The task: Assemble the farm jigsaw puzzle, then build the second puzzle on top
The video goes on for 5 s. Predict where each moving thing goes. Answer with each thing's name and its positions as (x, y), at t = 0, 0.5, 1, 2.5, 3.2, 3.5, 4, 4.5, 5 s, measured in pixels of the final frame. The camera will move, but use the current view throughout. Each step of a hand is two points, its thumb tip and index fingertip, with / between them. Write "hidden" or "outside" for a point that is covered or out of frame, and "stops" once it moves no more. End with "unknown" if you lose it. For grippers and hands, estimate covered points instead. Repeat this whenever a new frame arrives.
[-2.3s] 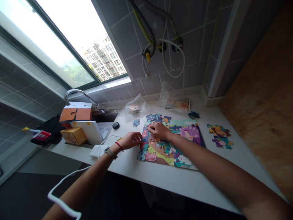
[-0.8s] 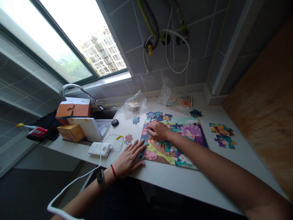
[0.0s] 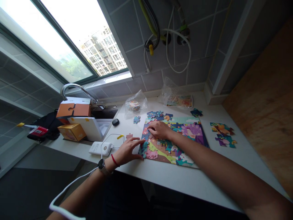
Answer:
left hand: (142, 158)/(145, 141) (143, 157)/(146, 146) (143, 157)/(146, 143) (156, 122)/(156, 116) (154, 119)/(154, 114) (154, 120)/(151, 113) (153, 120)/(153, 115) (151, 120)/(151, 113) (148, 121)/(150, 112)
right hand: (150, 129)/(147, 130) (150, 129)/(147, 130) (150, 129)/(147, 130) (161, 107)/(157, 112) (159, 109)/(157, 112) (157, 115)/(157, 111) (156, 120)/(154, 117) (157, 117)/(155, 116) (153, 124)/(151, 121)

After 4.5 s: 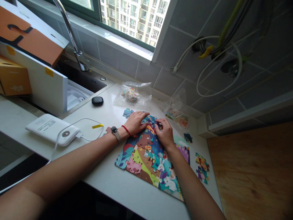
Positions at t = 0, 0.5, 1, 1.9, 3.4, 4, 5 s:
left hand: (146, 123)/(150, 115) (143, 122)/(151, 114) (143, 118)/(151, 115) (150, 120)/(151, 114) (147, 120)/(150, 118) (148, 119)/(150, 119) (150, 118)/(151, 119)
right hand: (156, 124)/(154, 121) (148, 129)/(145, 124) (153, 124)/(152, 122) (158, 127)/(155, 117) (157, 123)/(156, 119) stops

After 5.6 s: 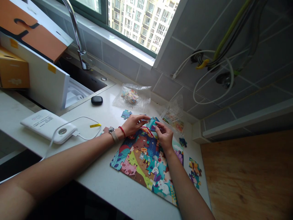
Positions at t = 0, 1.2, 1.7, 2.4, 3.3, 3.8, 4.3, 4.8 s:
teal jigsaw piece: (152, 124) (164, 128) (171, 139) (170, 141) (170, 141) (172, 141) (171, 136) (173, 136)
left hand: (148, 121)/(150, 120) (150, 132)/(149, 131) (151, 135)/(150, 133) (147, 159)/(157, 145) (148, 158)/(155, 148) (151, 153)/(155, 146) (149, 139)/(152, 133) (149, 137)/(151, 132)
right hand: (155, 126)/(154, 122) (166, 124)/(165, 121) (171, 136)/(171, 135) (171, 138)/(170, 137) (170, 137)/(169, 137) (173, 137)/(171, 135) (173, 137)/(173, 136) (173, 137)/(171, 138)

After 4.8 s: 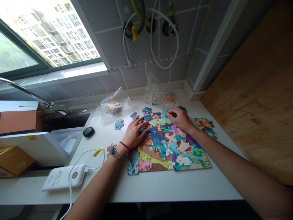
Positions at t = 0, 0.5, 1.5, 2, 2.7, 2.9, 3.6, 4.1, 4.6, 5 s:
blue leaf-pattern jigsaw piece: hidden hidden (144, 115) (143, 114) (143, 116) (148, 118) (151, 129) (152, 152) (152, 150) (149, 149)
navy and purple jigsaw piece: hidden hidden hidden (143, 111) (142, 112) (143, 114) (142, 124) (135, 118) (139, 118) (138, 118)
left hand: (147, 129)/(148, 123) (144, 125)/(145, 125) (144, 110)/(144, 102) (145, 110)/(146, 108) (147, 112)/(146, 110) (148, 114)/(146, 112) (148, 123)/(147, 121) (138, 117)/(141, 113) (142, 118)/(144, 114) (142, 119)/(145, 114)
right hand: (167, 114)/(167, 116) (167, 114)/(166, 116) (168, 114)/(167, 117) (168, 115)/(166, 118) (168, 115)/(166, 117) (167, 115)/(166, 117) (154, 130)/(155, 130) (150, 146)/(150, 145) (149, 145)/(152, 145) (151, 144)/(150, 145)

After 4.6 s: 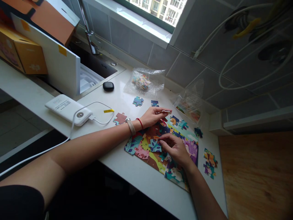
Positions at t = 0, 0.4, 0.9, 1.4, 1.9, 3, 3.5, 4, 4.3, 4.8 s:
blue leaf-pattern jigsaw piece: (155, 145) (154, 143) (153, 142) (152, 142) (153, 146) (144, 153) (142, 157) (142, 155) stops
right hand: (159, 141)/(159, 141) (162, 141)/(159, 142) (159, 142)/(155, 140) (157, 143)/(155, 136) (156, 145)/(155, 139) (144, 150)/(146, 155) (136, 160)/(134, 153) (137, 157)/(134, 153) stops

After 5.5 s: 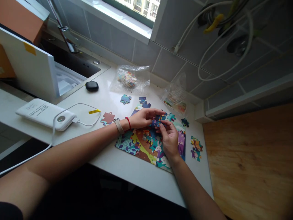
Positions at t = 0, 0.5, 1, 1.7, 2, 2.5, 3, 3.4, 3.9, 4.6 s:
navy and purple jigsaw piece: (157, 122) (159, 123) (165, 121) (181, 119) (198, 117) (199, 118) (196, 117) (196, 117) (194, 118) hidden
blue jigsaw piece: hidden hidden (156, 118) (141, 102) (141, 100) (139, 98) hidden hidden hidden hidden
left hand: (152, 124)/(166, 114) (161, 119)/(159, 111) (160, 121)/(159, 117) (144, 103)/(147, 101) (143, 101)/(145, 98) (139, 99)/(144, 95) (152, 114)/(157, 115) (153, 117)/(156, 117) (154, 119)/(155, 120) (150, 114)/(151, 114)
right hand: (159, 123)/(162, 122) (163, 123)/(166, 123) (165, 122)/(168, 118) (183, 121)/(183, 119) (196, 121)/(200, 116) (194, 121)/(200, 116) (192, 121)/(198, 115) (192, 121)/(198, 115) (190, 120)/(195, 116) unknown

